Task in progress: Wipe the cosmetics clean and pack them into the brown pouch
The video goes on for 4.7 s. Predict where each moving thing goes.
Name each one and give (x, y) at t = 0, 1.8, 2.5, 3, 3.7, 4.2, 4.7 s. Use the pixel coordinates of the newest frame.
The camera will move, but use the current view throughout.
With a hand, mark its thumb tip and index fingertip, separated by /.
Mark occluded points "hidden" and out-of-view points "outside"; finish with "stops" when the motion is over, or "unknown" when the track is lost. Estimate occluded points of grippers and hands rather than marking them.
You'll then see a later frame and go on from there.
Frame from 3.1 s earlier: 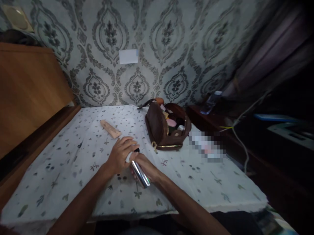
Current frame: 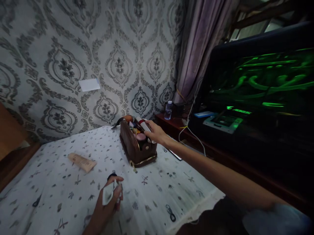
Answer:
white wipe: (109, 193) (117, 197) (118, 197) (99, 189) (89, 180) stops
left hand: (122, 183)/(121, 180) (128, 193)/(129, 191) (127, 193)/(129, 191) (112, 178)/(115, 179) (98, 168)/(101, 170) (99, 168)/(102, 171) (100, 170)/(104, 172)

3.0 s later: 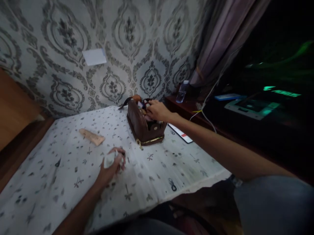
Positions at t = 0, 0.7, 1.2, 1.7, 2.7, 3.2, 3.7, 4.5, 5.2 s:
white wipe: (110, 160) (100, 151) (99, 152) (101, 153) (91, 149) (119, 154) (124, 145) (142, 130) (140, 131)
small jar with black lid: (121, 154) (121, 154) (121, 154) (121, 154) (121, 154) (126, 157) (141, 134) (168, 113) (152, 114)
left hand: (122, 152)/(123, 153) (108, 142)/(110, 145) (109, 143)/(111, 145) (110, 144)/(113, 147) (100, 142)/(101, 141) (125, 149)/(125, 144) (133, 142)/(133, 137) (143, 125)/(149, 118) (142, 126)/(148, 118)
right hand: (146, 113)/(147, 111) (152, 114)/(149, 112) (158, 113)/(151, 112) unknown

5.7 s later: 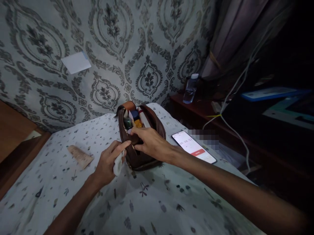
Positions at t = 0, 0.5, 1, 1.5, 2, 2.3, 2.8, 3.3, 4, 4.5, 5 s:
white wipe: (118, 164) (117, 164) (114, 161) (88, 154) (77, 171) (63, 201) (71, 198) (81, 189) (70, 186) (73, 192) (67, 191)
peach cosmetic tube: (80, 157) (80, 157) (80, 157) (73, 151) (86, 154) (88, 183) (83, 184) (82, 184) (87, 181) (90, 185) (86, 183)
left hand: (124, 153)/(131, 142) (124, 153)/(131, 141) (121, 152)/(123, 137) (89, 157)/(89, 147) (78, 173)/(81, 167) (71, 201)/(74, 195) (80, 199)/(77, 186) (80, 185)/(88, 179) (70, 184)/(74, 172) (76, 187)/(80, 181) (70, 186)/(74, 181)
right hand: (135, 145)/(130, 138) (137, 147)/(131, 148) (143, 127)/(137, 129) (144, 141)/(138, 138) (106, 188)/(100, 186) (95, 199)/(93, 183) (88, 206)/(90, 189) (88, 202)/(90, 198) (87, 199)/(86, 191) (84, 203)/(88, 195) (82, 201)/(86, 188)

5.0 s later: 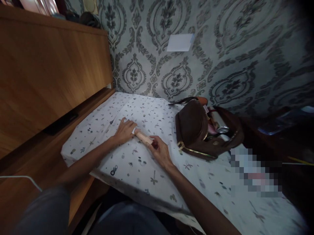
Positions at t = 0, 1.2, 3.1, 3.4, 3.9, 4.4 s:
white wipe: (134, 131) (151, 143) (147, 135) (151, 139) (133, 117) (141, 127)
peach cosmetic tube: (140, 136) (142, 130) (150, 129) (152, 126) (147, 127) (150, 127)
left hand: (139, 130)/(138, 129) (155, 144)/(156, 134) (151, 122)/(149, 127) (155, 125)/(154, 131) (136, 106)/(138, 104) (138, 108)/(146, 113)
right hand: (148, 143)/(148, 138) (152, 144)/(151, 139) (153, 140)/(153, 138) (158, 137)/(156, 140) (156, 136)/(152, 139) (150, 143)/(152, 141)

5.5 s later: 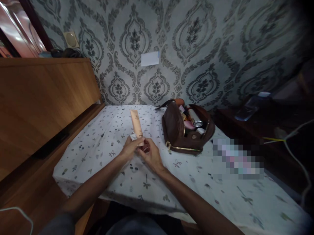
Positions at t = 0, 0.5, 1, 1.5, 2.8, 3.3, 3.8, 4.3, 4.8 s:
white wipe: (134, 138) (137, 148) (130, 149) (134, 147) (170, 121) (152, 135) (159, 136) stops
peach cosmetic tube: (137, 127) (154, 137) (149, 141) (154, 141) (198, 130) (197, 116) (194, 117) (191, 119) (190, 118)
left hand: (145, 138)/(142, 137) (144, 148)/(141, 138) (124, 131)/(132, 136) (136, 136)/(139, 137) (167, 111)/(166, 112) (152, 128)/(151, 128) (162, 133)/(158, 136) (163, 135)/(159, 138) (164, 136)/(160, 139)
right hand: (139, 148)/(141, 142) (147, 137)/(147, 140) (139, 146)/(140, 139) (138, 147)/(138, 141) (199, 144)/(192, 137) (193, 119)/(195, 116) (192, 118)/(192, 121) (186, 119)/(191, 122) (192, 118)/(190, 120)

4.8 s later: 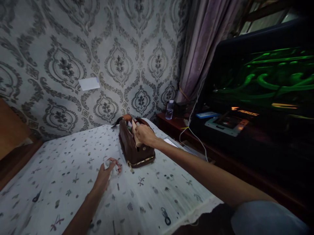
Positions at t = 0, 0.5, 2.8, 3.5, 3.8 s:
white wipe: (110, 164) (109, 167) hidden (81, 177) (81, 177)
left hand: (118, 160)/(117, 163) (118, 160)/(117, 163) (134, 119)/(137, 118) (132, 130)/(134, 123) (132, 130)/(133, 122)

